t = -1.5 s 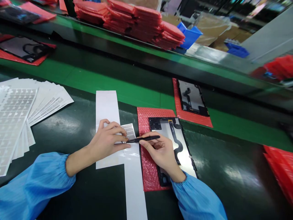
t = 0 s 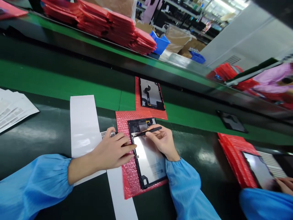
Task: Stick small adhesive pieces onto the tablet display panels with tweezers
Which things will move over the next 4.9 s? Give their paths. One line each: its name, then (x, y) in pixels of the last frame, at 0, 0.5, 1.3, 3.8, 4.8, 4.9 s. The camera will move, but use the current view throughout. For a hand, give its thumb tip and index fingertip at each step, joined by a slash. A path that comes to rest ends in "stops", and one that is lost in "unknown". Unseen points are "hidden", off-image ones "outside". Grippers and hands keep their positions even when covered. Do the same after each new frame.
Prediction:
tablet display panel on red bubble wrap: (151, 95) (151, 95) (151, 95) hidden (170, 172) (157, 161)
left hand: (132, 155)/(135, 146) (133, 155)/(135, 146) (134, 154)/(133, 140) unknown

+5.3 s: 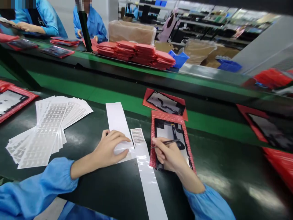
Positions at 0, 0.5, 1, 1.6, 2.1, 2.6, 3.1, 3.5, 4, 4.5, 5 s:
black tweezers: (168, 142) (145, 151) (145, 151) (179, 136) (176, 129) (174, 129) (173, 129) (174, 129) (173, 129) (166, 140) (154, 142)
left hand: (128, 148)/(131, 140) (131, 155)/(132, 149) (131, 156)/(132, 150) (141, 159)/(137, 149) (156, 151)/(157, 139) (155, 142)/(157, 136) (155, 143)/(156, 135) (158, 148)/(159, 132) (158, 150)/(159, 130) (149, 149)/(148, 133) (144, 148)/(140, 144)
right hand: (154, 139)/(155, 144) (141, 154)/(140, 150) (141, 154)/(141, 151) (172, 134)/(176, 135) (171, 128)/(181, 128) (170, 127)/(180, 127) (169, 127)/(179, 128) (169, 127)/(179, 128) (170, 127)/(179, 126) (161, 142)/(161, 139) (150, 145)/(152, 141)

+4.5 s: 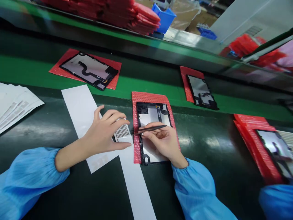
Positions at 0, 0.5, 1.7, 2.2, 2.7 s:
black tweezers: (150, 129) (137, 133) (158, 113) (157, 115) (157, 116)
narrow white backing strip with small adhesive pieces: (131, 170) (130, 168) (130, 164) stops
left hand: (130, 144)/(129, 123) (125, 144)/(120, 138) (135, 127)/(141, 125) (136, 127)/(142, 125) (140, 128)/(140, 119)
right hand: (144, 133)/(145, 128) (132, 138)/(135, 132) (153, 116)/(153, 114) (152, 118)/(152, 116) (152, 118)/(153, 116)

